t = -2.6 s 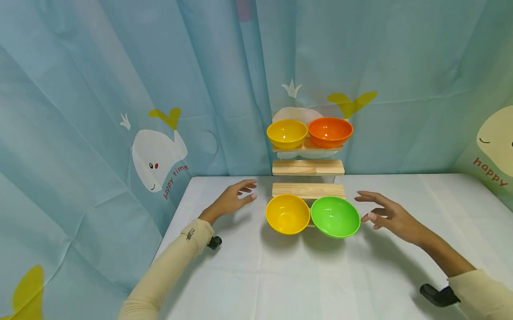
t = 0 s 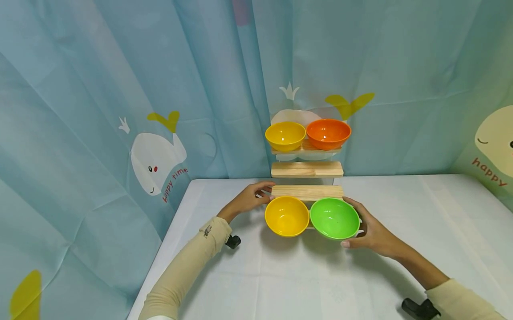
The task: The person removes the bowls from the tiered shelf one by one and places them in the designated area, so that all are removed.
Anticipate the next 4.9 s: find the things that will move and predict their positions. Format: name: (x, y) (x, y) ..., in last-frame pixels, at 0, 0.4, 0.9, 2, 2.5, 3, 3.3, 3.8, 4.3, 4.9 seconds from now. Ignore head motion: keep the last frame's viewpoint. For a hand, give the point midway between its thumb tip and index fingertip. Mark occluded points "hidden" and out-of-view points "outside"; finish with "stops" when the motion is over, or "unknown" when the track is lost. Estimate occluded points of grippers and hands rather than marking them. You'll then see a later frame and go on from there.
green plastic bowl: (334, 219) (334, 218) (334, 218) (340, 216) (343, 215) (346, 215) (347, 216) (342, 221) (334, 228) (324, 236)
right hand: (352, 220) (352, 219) (352, 219) (357, 217) (360, 216) (363, 216) (365, 218) (360, 223) (352, 229) (342, 235)

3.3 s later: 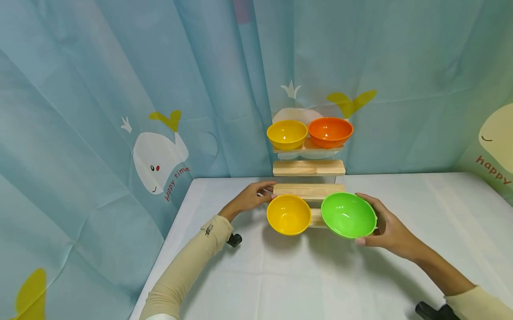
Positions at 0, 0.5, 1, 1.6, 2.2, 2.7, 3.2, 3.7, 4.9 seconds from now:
green plastic bowl: (349, 215) (344, 220) (336, 226) (326, 235) (313, 246) (304, 254) (295, 263) (286, 273) (266, 278)
right hand: (367, 217) (362, 222) (354, 227) (344, 234) (332, 244) (323, 251) (313, 259) (303, 269) (284, 272)

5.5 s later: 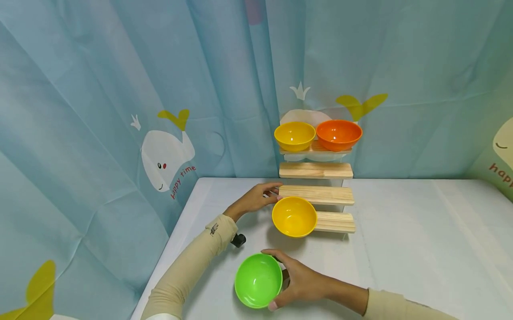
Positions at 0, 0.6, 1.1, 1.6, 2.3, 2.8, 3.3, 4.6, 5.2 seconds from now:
right hand: (276, 275) (269, 273) (266, 273) (266, 275) (269, 271) (278, 272) (292, 277) (345, 240) (334, 215)

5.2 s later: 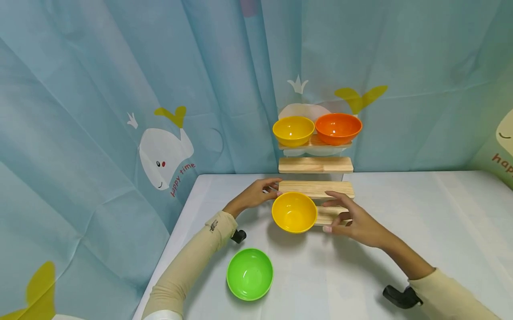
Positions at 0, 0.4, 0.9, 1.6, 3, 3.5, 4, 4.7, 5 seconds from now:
yellow plastic bowl: (294, 212) (294, 212) (294, 212) (294, 213) (303, 211) (308, 214) (312, 220) (313, 230) (312, 237)
right hand: (334, 210) (325, 210) (315, 210) (308, 211) (316, 211) (321, 214) (325, 219) (327, 230) (327, 236)

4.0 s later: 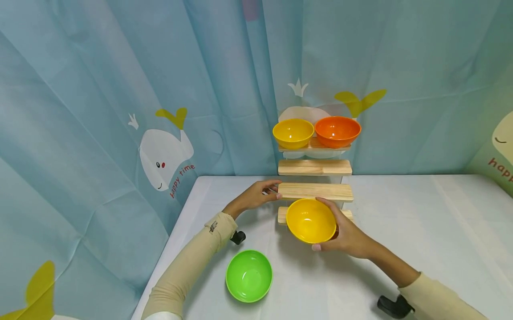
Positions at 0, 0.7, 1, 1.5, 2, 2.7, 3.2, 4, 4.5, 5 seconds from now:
yellow plastic bowl: (311, 221) (312, 231) (311, 239) (309, 248) (306, 257) (303, 269) (300, 276) stops
right hand: (325, 221) (326, 232) (326, 238) (324, 246) (321, 255) (317, 266) stops

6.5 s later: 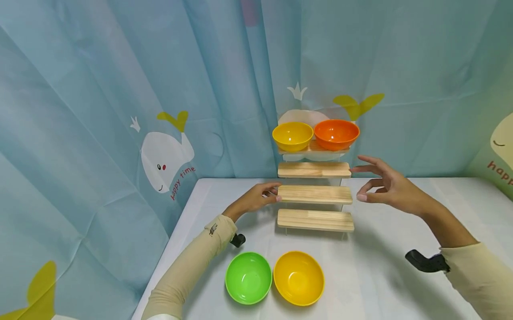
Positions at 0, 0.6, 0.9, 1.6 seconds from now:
right hand: (368, 177) (377, 148) (379, 137) (367, 130)

